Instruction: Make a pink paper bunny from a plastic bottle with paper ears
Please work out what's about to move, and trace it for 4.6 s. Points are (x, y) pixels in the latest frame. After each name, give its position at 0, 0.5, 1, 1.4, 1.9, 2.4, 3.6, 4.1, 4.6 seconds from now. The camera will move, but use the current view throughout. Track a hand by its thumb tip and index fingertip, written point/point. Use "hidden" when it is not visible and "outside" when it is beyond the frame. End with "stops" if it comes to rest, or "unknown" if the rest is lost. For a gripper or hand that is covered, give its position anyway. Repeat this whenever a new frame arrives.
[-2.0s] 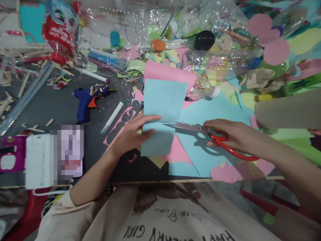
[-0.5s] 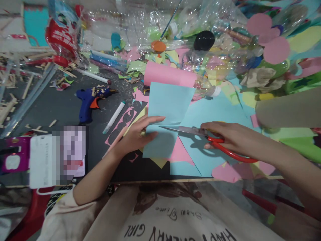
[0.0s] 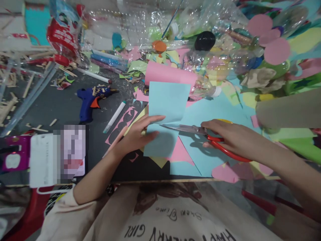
red and yellow handled scissors: (206, 133) (197, 135) (202, 134) (202, 134) (202, 134) (209, 135) (224, 126) stops
light blue paper piece: (165, 123) (166, 125) (162, 139) (165, 139) (164, 139) (163, 137) (161, 131) (163, 124) (164, 134)
left hand: (158, 131)/(166, 118) (159, 133)/(168, 121) (158, 128)/(164, 119) (158, 128)/(163, 117) (158, 129)/(165, 118) (155, 125)/(161, 112) (150, 122)/(154, 115) (153, 123)/(148, 103) (157, 122)/(159, 122)
right hand: (201, 142)/(200, 135) (194, 144)/(192, 135) (199, 142)/(194, 132) (197, 145)/(195, 134) (198, 144)/(194, 134) (205, 142)/(203, 134) (230, 134)/(222, 125) (176, 121)/(174, 111) (169, 125)/(169, 124)

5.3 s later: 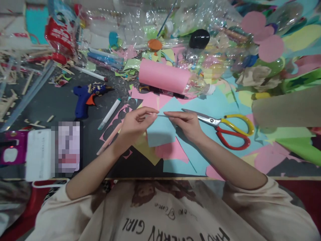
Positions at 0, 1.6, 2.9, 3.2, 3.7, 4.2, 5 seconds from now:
right hand: (168, 118)/(161, 115) (165, 118)/(165, 117) (164, 121)/(164, 122) (165, 116)/(165, 118) stops

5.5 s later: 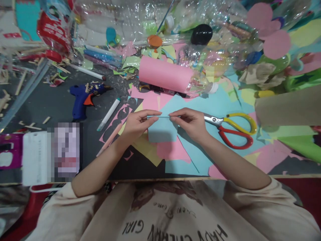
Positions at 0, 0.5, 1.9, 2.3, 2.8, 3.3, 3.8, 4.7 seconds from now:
left hand: (158, 118)/(161, 114) (159, 116)/(160, 115) (161, 120)/(159, 116) (160, 119)/(164, 120) (162, 122)/(165, 120) (161, 120)/(164, 121) (161, 121)/(165, 121) (162, 119)/(164, 118)
right hand: (169, 118)/(168, 118) (168, 117)/(167, 117) (167, 121)/(166, 123) (167, 122)/(165, 114) (164, 121)/(166, 127) (164, 121)/(166, 125) stops

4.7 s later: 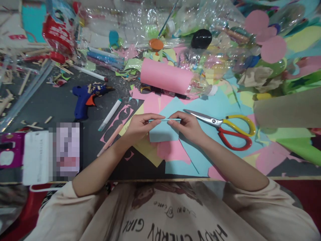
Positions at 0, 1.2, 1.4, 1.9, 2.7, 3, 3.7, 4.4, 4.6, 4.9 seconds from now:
light blue paper piece: (164, 129) (165, 126) (164, 127) (164, 130) (168, 127) (166, 125) (174, 126) (172, 126) stops
left hand: (162, 120)/(164, 119) (160, 120)/(164, 121) (160, 121)/(164, 119) (164, 123)/(166, 123) (163, 126)/(167, 121) (164, 124)/(164, 123) (170, 150)/(171, 110) (171, 145)/(171, 112) (171, 143)/(172, 114) (171, 143)/(172, 113)
right hand: (165, 121)/(167, 124) (166, 120)/(168, 124) (166, 120)/(170, 127) (164, 124)/(165, 129) (168, 123)/(169, 124) (168, 122)/(168, 122) (166, 123)/(166, 127) (161, 128)/(174, 134) (159, 130)/(171, 135) (162, 127)/(169, 135)

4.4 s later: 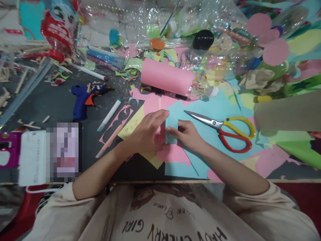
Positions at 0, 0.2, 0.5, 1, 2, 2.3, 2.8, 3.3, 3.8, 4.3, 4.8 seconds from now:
light blue paper piece: (172, 127) (173, 127) (171, 127) (170, 129) (164, 123) (165, 121) (171, 122) (170, 121) (171, 121) (176, 115) (181, 110)
blue hot glue gun: (84, 94) (84, 94) (84, 94) (84, 94) (84, 94) (84, 94) (84, 94) (84, 94) (84, 94) (83, 89) (123, 97)
left hand: (171, 147)/(171, 113) (170, 144)/(173, 115) (171, 144)/(172, 114) (171, 143)/(173, 117) (160, 122)/(159, 110) (161, 122)/(162, 114) (165, 129)/(167, 128) (167, 128)/(166, 127) (126, 99)/(127, 97) (92, 102)/(82, 97) (134, 115)/(120, 100)
right hand: (161, 129)/(174, 136) (159, 131)/(171, 136) (162, 128)/(169, 136) (161, 129)/(172, 138) (165, 127)/(165, 129) (168, 122)/(171, 122) (169, 123)/(170, 122) (165, 126)/(171, 128) (169, 122)/(176, 124) (175, 115)/(182, 118) (180, 108)/(188, 115)

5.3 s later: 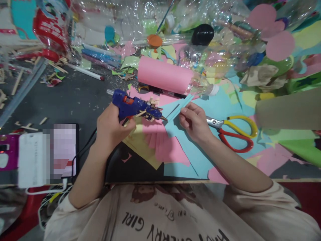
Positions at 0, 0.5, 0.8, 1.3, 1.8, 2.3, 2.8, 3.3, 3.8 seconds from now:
light blue paper piece: (179, 108) (179, 109) (177, 110) (174, 114) (171, 117) (169, 120) (167, 124) stops
blue hot glue gun: (131, 107) (133, 107) (135, 107) (136, 107) (135, 107) (133, 106) (131, 106) (130, 105) (101, 91)
left hand: (130, 119)/(126, 106) (129, 118)/(127, 108) (128, 118)/(127, 108) (128, 118)/(128, 108) (127, 117)/(128, 108) (127, 118)/(129, 107) (125, 117)/(126, 110) (126, 116)/(125, 110) (113, 106)/(97, 97)
right hand: (178, 107)/(185, 114) (177, 109)/(185, 114) (178, 110)/(184, 116) (173, 114)/(180, 119) (171, 118)/(176, 122) (164, 125)/(174, 126) (164, 128)/(172, 129) (164, 130)/(170, 130) (163, 130)/(171, 130)

